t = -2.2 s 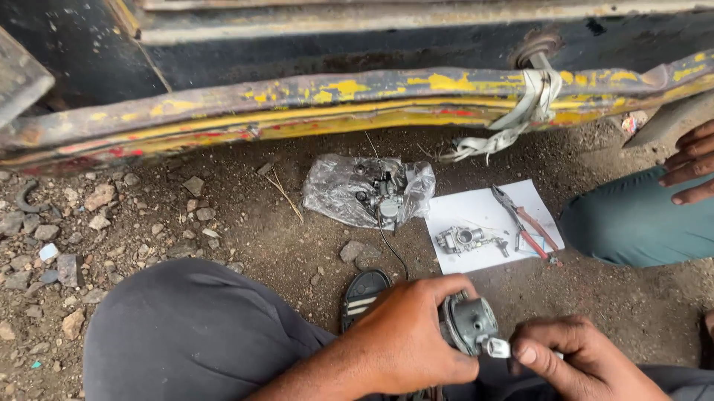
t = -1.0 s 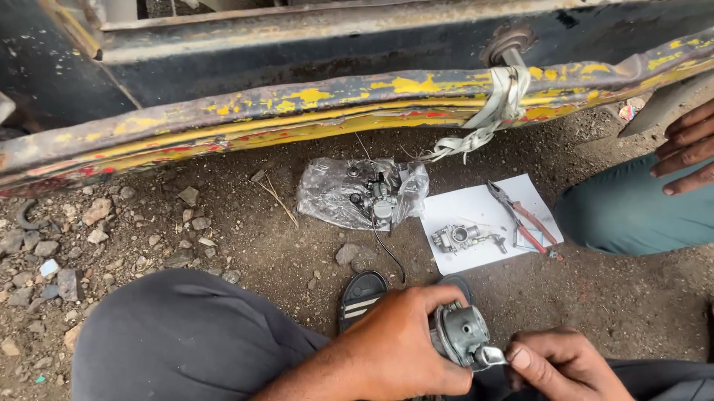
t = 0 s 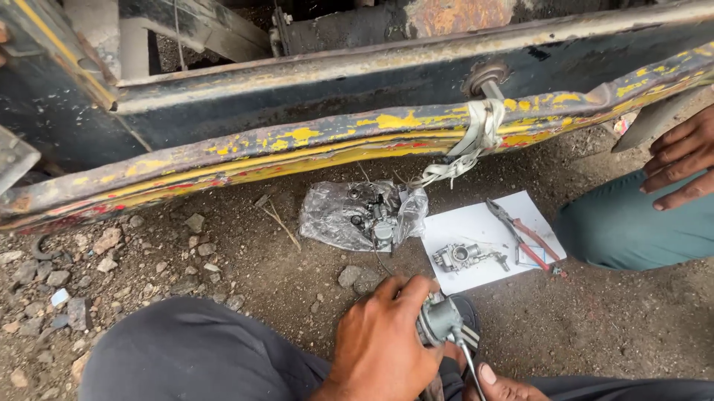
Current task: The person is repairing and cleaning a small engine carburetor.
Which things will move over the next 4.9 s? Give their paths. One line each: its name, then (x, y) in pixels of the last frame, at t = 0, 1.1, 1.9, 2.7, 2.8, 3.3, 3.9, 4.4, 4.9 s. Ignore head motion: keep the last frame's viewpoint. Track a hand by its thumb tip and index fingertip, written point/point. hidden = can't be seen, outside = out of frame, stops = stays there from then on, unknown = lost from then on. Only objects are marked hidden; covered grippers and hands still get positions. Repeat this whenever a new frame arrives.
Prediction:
metal carburetor with orange wire: (438, 319) (432, 307) (456, 365) (430, 317) (428, 316) (431, 323) (440, 345) (451, 376) (451, 371)
silver ring wrench: hidden (490, 364) (519, 364) (468, 361) (471, 378) (466, 376) (480, 380) (501, 379) (500, 369)
left hand: (442, 344)/(430, 287) (432, 333)/(437, 273) outside/(476, 361) (453, 351)/(433, 299) (439, 347)/(428, 296) (449, 357)/(430, 298) (450, 381)/(451, 340) outside/(465, 370) outside/(465, 371)

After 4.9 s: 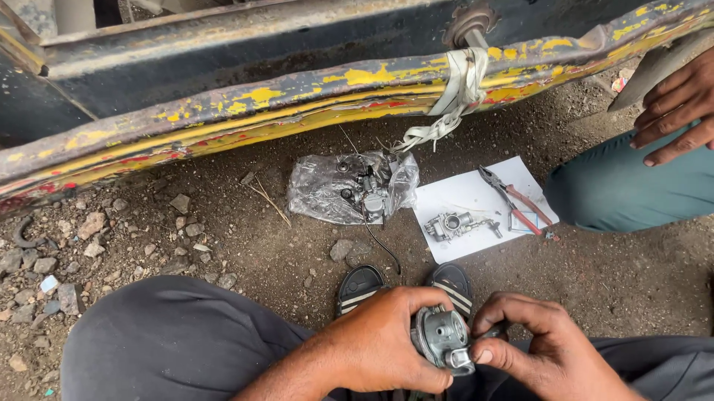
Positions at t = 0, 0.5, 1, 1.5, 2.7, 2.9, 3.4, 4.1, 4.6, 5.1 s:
metal carburetor with orange wire: (441, 336) (436, 310) (416, 289) (419, 295) (425, 302) (421, 296) (426, 303) (437, 336) (440, 345) (428, 311)
silver ring wrench: (492, 333) (467, 328) (457, 345) (477, 327) (456, 328) (469, 352) (464, 337) (494, 337) (471, 364) (458, 333)
left hand: (447, 388)/(455, 336) (451, 351)/(446, 307) (423, 314)/(414, 265) (429, 320)/(425, 280) (437, 330)/(432, 290) (433, 328)/(421, 278) (434, 327)/(426, 272) (446, 376)/(453, 331) (445, 393)/(453, 340) (440, 342)/(433, 302)
right hand: (477, 356)/(480, 343) (473, 327)/(474, 336) (470, 336)/(457, 368) (493, 327)/(493, 357) (470, 328)/(469, 371) (473, 324)/(466, 371) (481, 327)/(471, 351) (478, 356)/(478, 346) (473, 360)/(480, 366) (472, 335)/(470, 350)

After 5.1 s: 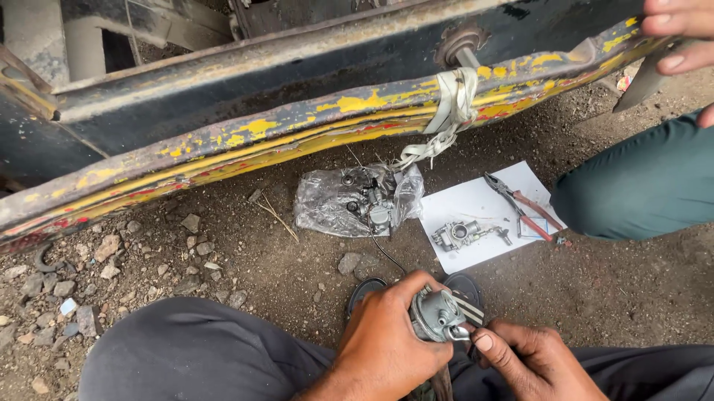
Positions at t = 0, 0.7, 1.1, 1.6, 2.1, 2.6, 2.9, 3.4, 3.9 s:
metal carburetor with orange wire: (436, 314) (424, 297) (447, 350) (449, 346) (436, 312) (430, 297) (434, 291) (419, 287) (434, 315)
silver ring wrench: (469, 336) (477, 332) (503, 353) (505, 359) (468, 337) (463, 322) (467, 320) (465, 334) (477, 336)
left hand: (449, 345)/(441, 305) (440, 320)/(428, 279) (460, 377)/(469, 334) (461, 388)/(465, 339) (451, 340)/(440, 299) (439, 323)/(424, 276) (434, 313)/(424, 271) (421, 303)/(414, 254) (447, 341)/(441, 305)
right hand: (482, 338)/(482, 354) (496, 328)/(491, 363) (488, 359)/(491, 367) (484, 363)/(489, 355) (478, 337)/(478, 354) (474, 316)/(468, 357) (478, 314)/(473, 351) (472, 322)/(454, 345) (483, 332)/(483, 346)

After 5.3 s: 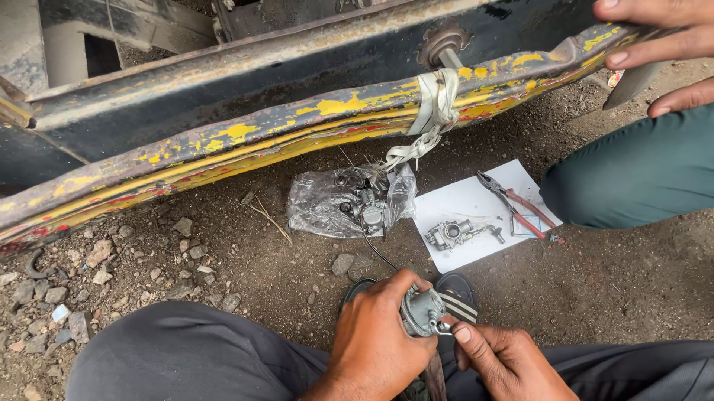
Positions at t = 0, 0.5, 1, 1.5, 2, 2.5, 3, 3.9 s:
metal carburetor with orange wire: (421, 310) (426, 309) (436, 310) (441, 317) (412, 302) (410, 308) (411, 314) (442, 363)
silver ring wrench: (452, 332) (463, 332) (487, 330) (499, 326) (462, 330) (456, 336) (467, 370) (490, 299)
left hand: (430, 331)/(421, 292) (437, 339)/(431, 289) (440, 345)/(429, 270) (460, 363)/(428, 244) (414, 336)/(396, 239) (407, 336)/(393, 248) (390, 341)/(390, 260) (420, 355)/(436, 298)
right hand: (461, 330)/(443, 325) (472, 329)/(463, 346) (459, 346)/(454, 310) (466, 348)/(458, 312) (464, 340)/(459, 301) (452, 347)/(449, 299) (475, 384)/(453, 366) (476, 339)/(463, 338)

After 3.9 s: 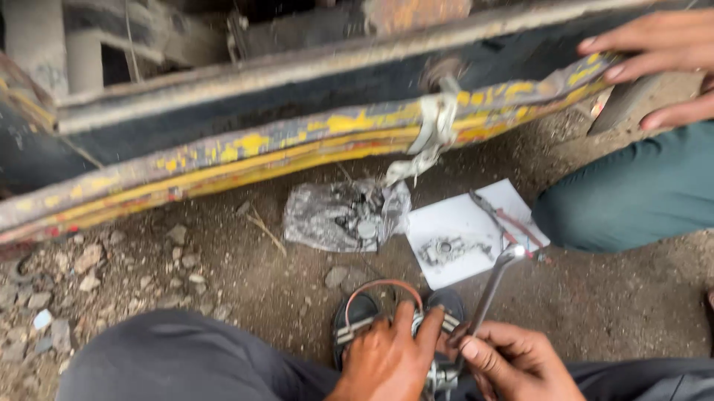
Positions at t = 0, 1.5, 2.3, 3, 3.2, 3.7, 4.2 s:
metal carburetor with orange wire: (437, 365) hidden (504, 288) (506, 271) (439, 294) (440, 307) (454, 295)
silver ring wrench: (484, 303) (527, 334) stops
dirty green-grey rag: hidden hidden (437, 298) (467, 307) (446, 310) (436, 322) (440, 339)
left hand: (416, 358)/(432, 303) (427, 331)/(413, 254) (417, 333)/(414, 282) (411, 338)/(409, 287) (369, 327)/(374, 285) (371, 336)/(375, 293) (383, 343)/(361, 271)
right hand: (470, 343)/(457, 342) (657, 121)/(612, 80) (437, 346)/(434, 311) (642, 131)/(599, 94) (648, 129)/(605, 92) (644, 129)/(602, 92) (647, 132)/(609, 93)

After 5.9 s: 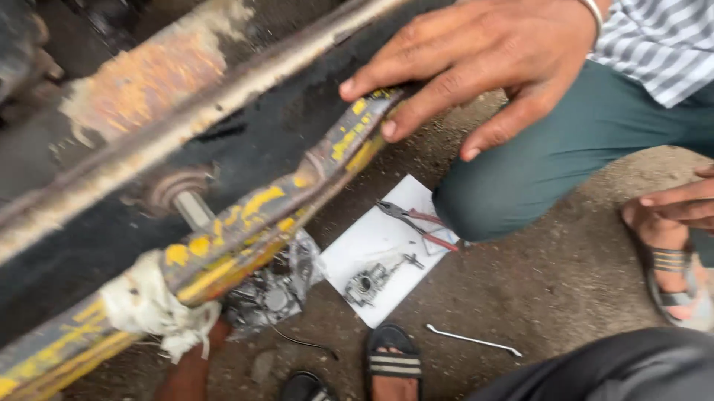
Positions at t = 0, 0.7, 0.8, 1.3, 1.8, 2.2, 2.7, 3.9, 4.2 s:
metal carburetor with orange wire: hidden (236, 346) (236, 349) (231, 354) (223, 362) (221, 351) (219, 345) (157, 396) (157, 396)
dirty green-grey rag: hidden hidden hidden hidden hidden hidden hidden (367, 364) (381, 347)
metal carburetor with black cable: (270, 295) (270, 295) (270, 295) (295, 266) (341, 272) (321, 278) stops
left hand: (255, 285)/(246, 264) (306, 293)/(275, 293) (301, 295)/(273, 295) (289, 257)/(276, 244) (358, 272)/(336, 258) (253, 285)/(237, 271) (264, 308)/(264, 305) (342, 370)/(331, 349) (349, 349)/(349, 353)
right hand: (479, 148)/(405, 132) (497, 159)/(410, 143) (497, 159)/(415, 146) (486, 148)/(402, 133) (490, 164)/(408, 147) (494, 158)/(409, 147) (485, 166)/(399, 147) (409, 383)/(376, 362) (409, 367)/(386, 348)

